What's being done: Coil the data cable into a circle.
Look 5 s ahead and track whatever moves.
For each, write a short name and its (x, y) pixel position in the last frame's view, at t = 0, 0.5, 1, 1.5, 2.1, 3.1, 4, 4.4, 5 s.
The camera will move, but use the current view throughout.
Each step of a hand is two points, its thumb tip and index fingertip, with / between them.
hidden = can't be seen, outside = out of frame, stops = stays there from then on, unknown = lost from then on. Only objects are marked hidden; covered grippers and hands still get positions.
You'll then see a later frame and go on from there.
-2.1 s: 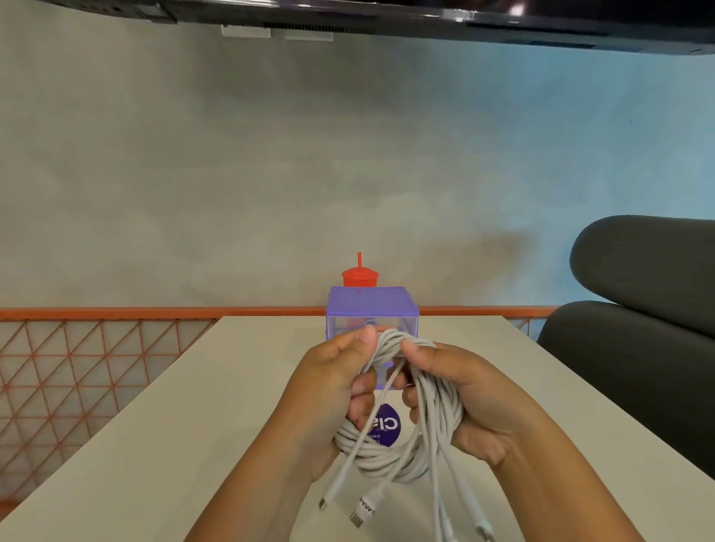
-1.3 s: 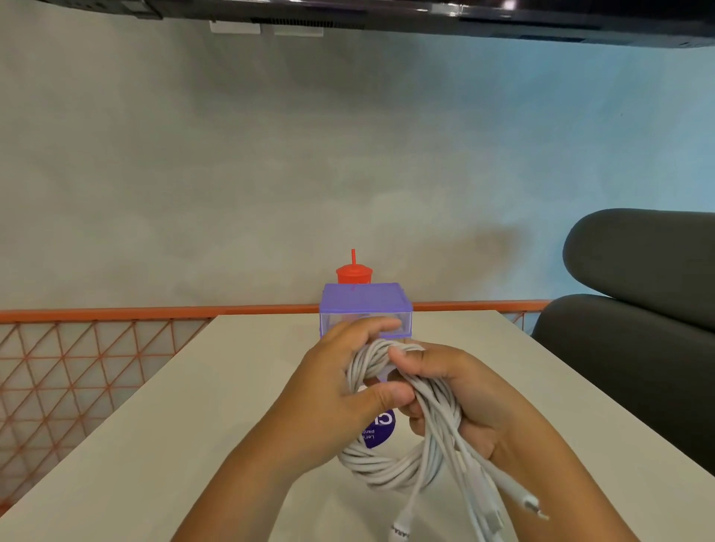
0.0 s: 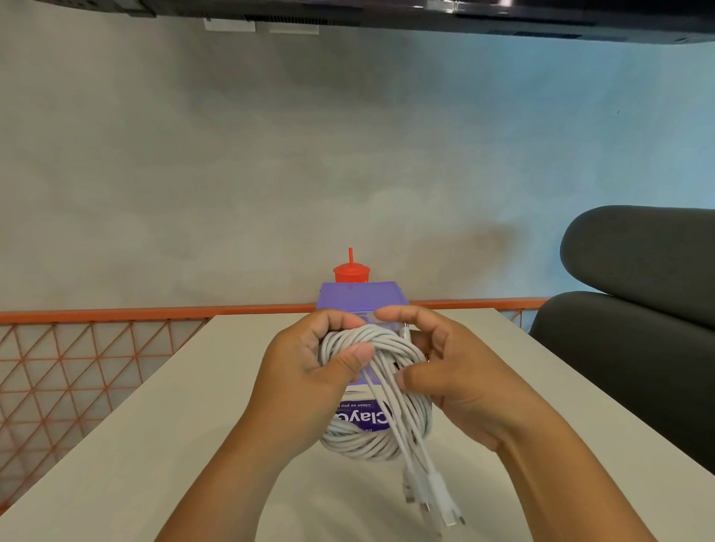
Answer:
coiled white data cable: (375, 391) (367, 391) (363, 412) (367, 394) (353, 380) (365, 412) (382, 402) (382, 412) (363, 385)
left hand: (373, 340)/(372, 332) (364, 349)/(381, 362) (338, 393)/(372, 383) (335, 355)/(362, 331) (316, 342)/(336, 317) (355, 368)/(369, 351) (385, 342)/(395, 324) (390, 347)/(385, 321) (367, 329)/(363, 315)
right hand: (394, 389)/(369, 321) (381, 358)/(370, 299) (383, 357)/(357, 322) (393, 326)/(373, 327) (387, 352)/(391, 337) (417, 315)/(408, 318) (387, 386)/(367, 365) (384, 394)/(356, 385) (368, 397)/(343, 366)

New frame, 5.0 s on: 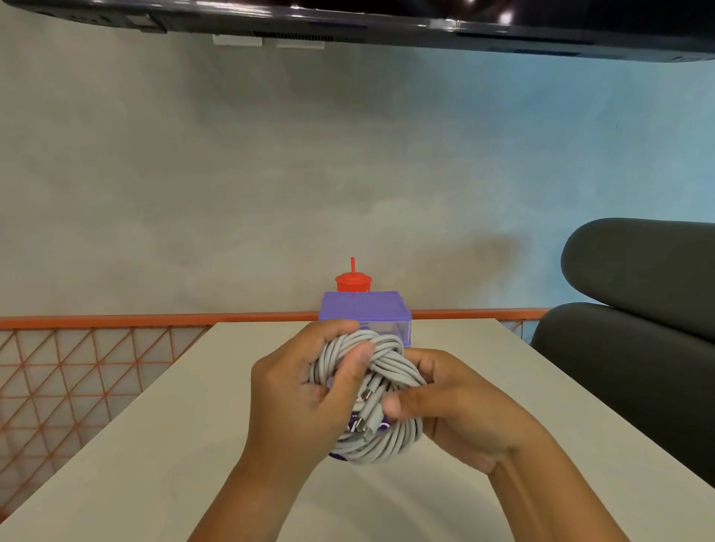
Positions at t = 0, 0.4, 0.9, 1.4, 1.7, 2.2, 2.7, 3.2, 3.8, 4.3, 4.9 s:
coiled white data cable: (368, 397) (363, 395) (383, 472) outside outside outside outside (405, 487) outside outside outside
left hand: (373, 342)/(368, 327) (357, 341)/(356, 327) (357, 453)/(390, 402) outside outside outside outside (357, 505)/(350, 479) outside/(404, 534) outside (397, 531)/outside
right hand: (373, 409)/(347, 377) (373, 392)/(341, 388) (387, 451)/(357, 441) outside outside outside (447, 513)/(422, 501) (424, 510)/(413, 507) outside outside outside/(400, 525)

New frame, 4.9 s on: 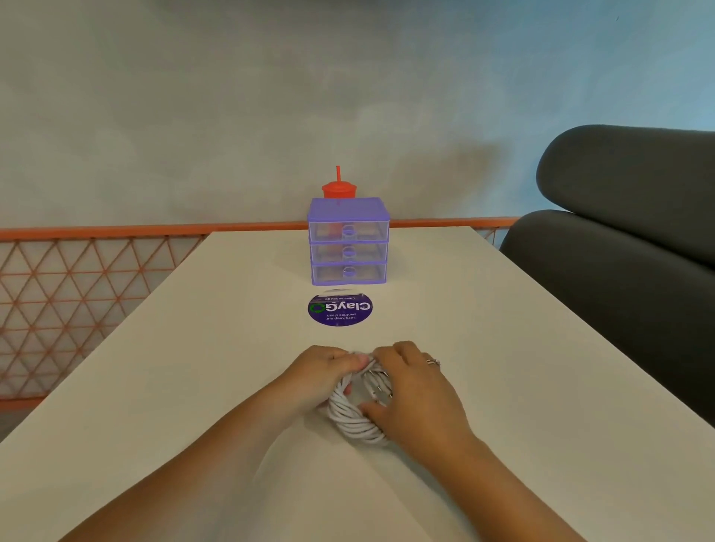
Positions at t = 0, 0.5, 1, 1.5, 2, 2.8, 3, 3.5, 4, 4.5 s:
coiled white data cable: (364, 401) (361, 416) (369, 399) (370, 382) (380, 373) (370, 352) (371, 351) (373, 336) (382, 347) (385, 360)
left hand: (369, 354)/(360, 379) (393, 349)/(375, 391) (367, 333)/(371, 372) (355, 300)/(356, 329) (363, 289)/(367, 313) (341, 276)/(342, 300) (347, 270)/(338, 301) (358, 269)/(363, 291) (374, 286)/(378, 293) (389, 307)/(380, 301)
right hand: (357, 407)/(371, 351) (346, 379)/(333, 322) (354, 370)/(359, 332) (356, 331)/(355, 325) (403, 307)/(379, 289) (365, 339)/(371, 321) (370, 336)/(367, 321) (380, 320)/(372, 305) (388, 348)/(361, 331) (381, 367)/(370, 356)

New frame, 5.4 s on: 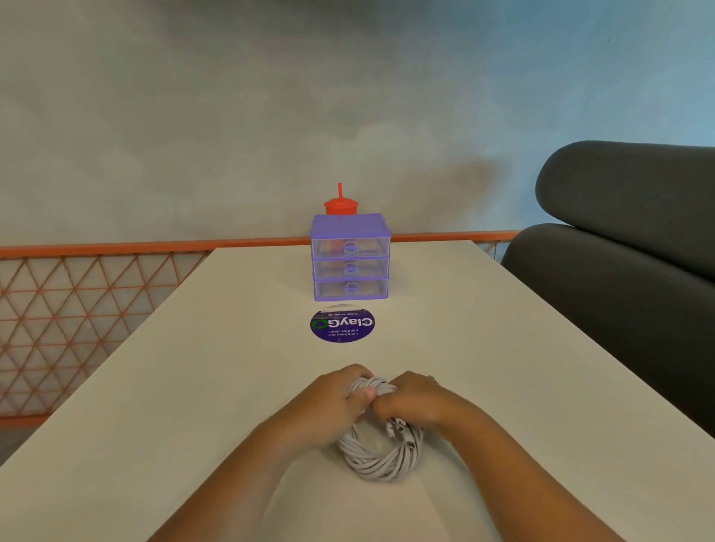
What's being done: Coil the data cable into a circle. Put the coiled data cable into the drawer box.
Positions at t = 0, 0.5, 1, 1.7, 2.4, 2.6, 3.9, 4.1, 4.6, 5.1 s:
coiled white data cable: (381, 430) (373, 432) (371, 434) (366, 429) stops
clear plastic drawer with purple handle: (351, 288) (351, 288) (351, 288) (351, 288) (351, 288) (351, 288) (351, 288) (357, 287) (351, 294) (349, 305)
left hand: (377, 384)/(382, 385) (353, 388)/(351, 374) (355, 376)/(365, 365) (282, 445)/(281, 411) (285, 434)/(279, 398) (300, 386)/(293, 359) (359, 220)/(347, 211) (359, 229)/(349, 222) stops
right hand: (373, 414)/(380, 412) (361, 412)/(363, 397) (376, 385)/(365, 376) (436, 432)/(430, 406) (448, 428)/(435, 395) (419, 377)/(413, 355) (348, 291)/(349, 296) (347, 288)/(346, 291) (350, 305)/(347, 305) (347, 322)/(349, 326)

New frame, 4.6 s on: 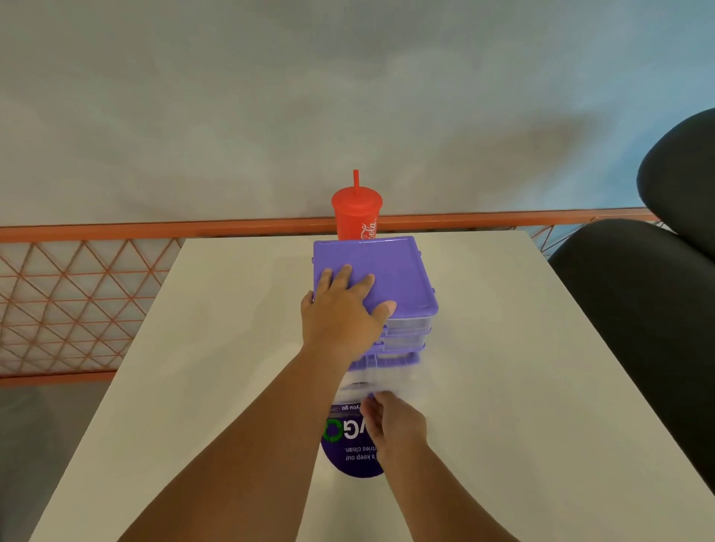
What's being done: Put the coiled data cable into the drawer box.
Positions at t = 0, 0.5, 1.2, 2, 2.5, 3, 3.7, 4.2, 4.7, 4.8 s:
coiled white data cable: outside outside outside outside outside outside outside (376, 433) (367, 415) (365, 413)
clear plastic drawer with purple handle: (373, 379) (372, 415) (370, 426) stops
left hand: (389, 298)/(368, 268) (388, 302)/(368, 271) (384, 310)/(365, 277) (382, 454)/(359, 399) outside outside outside (348, 403)/(365, 396) (344, 390)/(350, 376) (343, 387)/(351, 374)
right hand: (372, 398)/(368, 401) (370, 453)/(373, 456) (365, 472)/(373, 471) outside outside outside outside (397, 399)/(375, 399) (384, 384)/(371, 388) (385, 383)/(370, 387)

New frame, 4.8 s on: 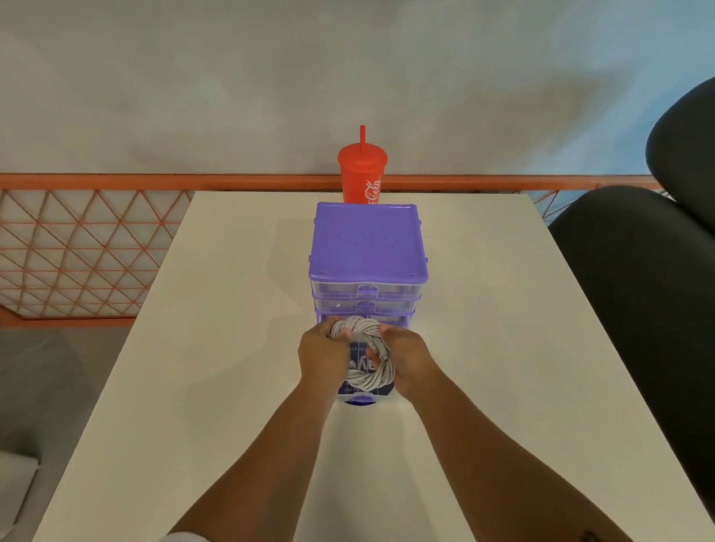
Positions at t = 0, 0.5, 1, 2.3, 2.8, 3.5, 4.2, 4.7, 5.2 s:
left hand: (343, 329)/(351, 318) (340, 335)/(347, 324) (347, 331)/(346, 322) (363, 338)/(351, 311) (364, 337)/(350, 309) (360, 338)/(351, 308) (352, 344)/(346, 325) (314, 297)/(304, 295) (348, 259)/(318, 227)
right hand: (381, 328)/(368, 331) (380, 328)/(370, 331) (373, 337)/(373, 326) (369, 347)/(369, 304) (370, 346)/(371, 305) (376, 347)/(372, 314) (363, 370)/(379, 321) (371, 372)/(397, 321) (372, 389)/(402, 331)

